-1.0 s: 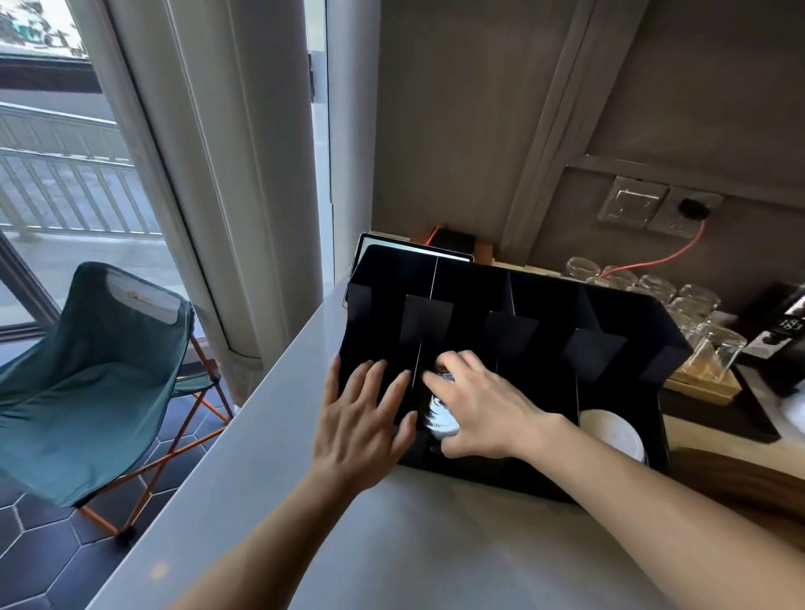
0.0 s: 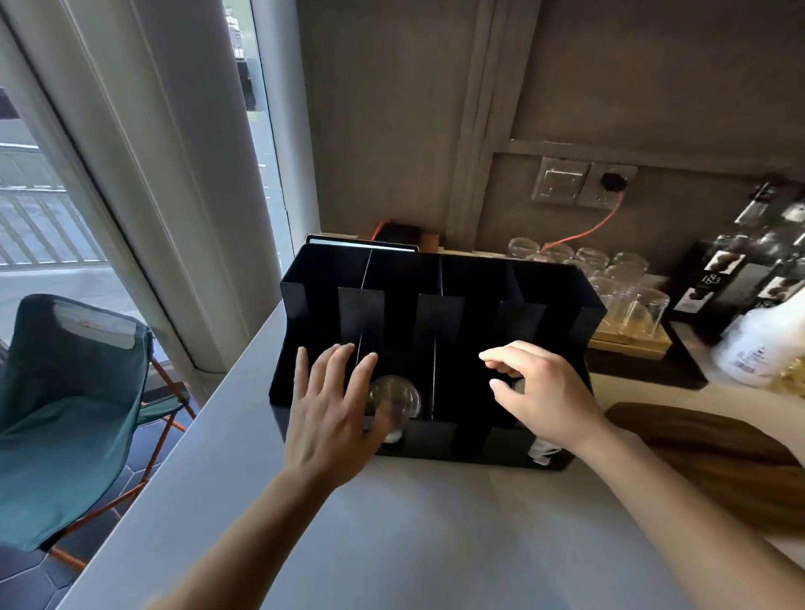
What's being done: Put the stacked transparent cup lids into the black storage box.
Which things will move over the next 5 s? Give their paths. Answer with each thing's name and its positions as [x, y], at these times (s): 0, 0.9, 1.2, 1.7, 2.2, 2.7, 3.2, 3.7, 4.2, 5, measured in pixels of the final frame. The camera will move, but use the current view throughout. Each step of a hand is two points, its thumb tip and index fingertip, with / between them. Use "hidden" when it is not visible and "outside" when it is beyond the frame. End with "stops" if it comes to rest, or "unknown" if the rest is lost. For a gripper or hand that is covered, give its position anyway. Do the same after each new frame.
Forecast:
stack of white cup lids: [538, 421] [553, 412] [549, 411] [550, 411] [551, 411] [556, 411] [549, 411] [547, 407] [547, 408] [537, 405]
left hand: [380, 400]/[364, 361] [522, 441]/[520, 420] [521, 442]/[525, 419] [533, 433]/[525, 428] [535, 443]/[531, 436] [539, 434]/[531, 422] [539, 440]/[537, 424] [536, 435]/[533, 441] [536, 438]/[537, 426] [470, 414]/[465, 381]
right hand: [496, 383]/[480, 358] [559, 436]/[555, 402] [555, 436]/[553, 391] [565, 450]/[565, 410] [567, 453]/[574, 437] [568, 445]/[574, 402] [557, 446]/[556, 412] [555, 452]/[568, 428] [551, 459]/[559, 411] [540, 449]/[536, 416]

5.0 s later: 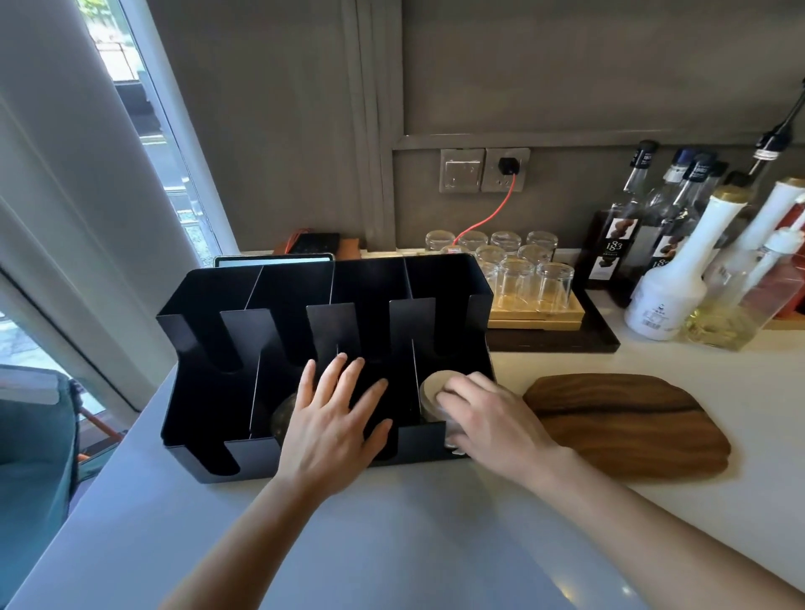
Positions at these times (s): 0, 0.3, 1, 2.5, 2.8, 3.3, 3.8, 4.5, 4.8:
left hand: [379, 418]/[375, 385] [382, 420]/[374, 384] [383, 420]/[372, 386] [386, 424]/[372, 389] [372, 434]/[367, 396] [219, 456]/[215, 433] [250, 438]/[240, 399] stops
right hand: [453, 440]/[446, 408] [457, 419]/[446, 414] [457, 438]/[447, 405] [452, 432]/[446, 412] [451, 436]/[448, 407] [330, 434]/[327, 414] [290, 423]/[312, 397] [285, 435]/[317, 410] [286, 450]/[307, 407]

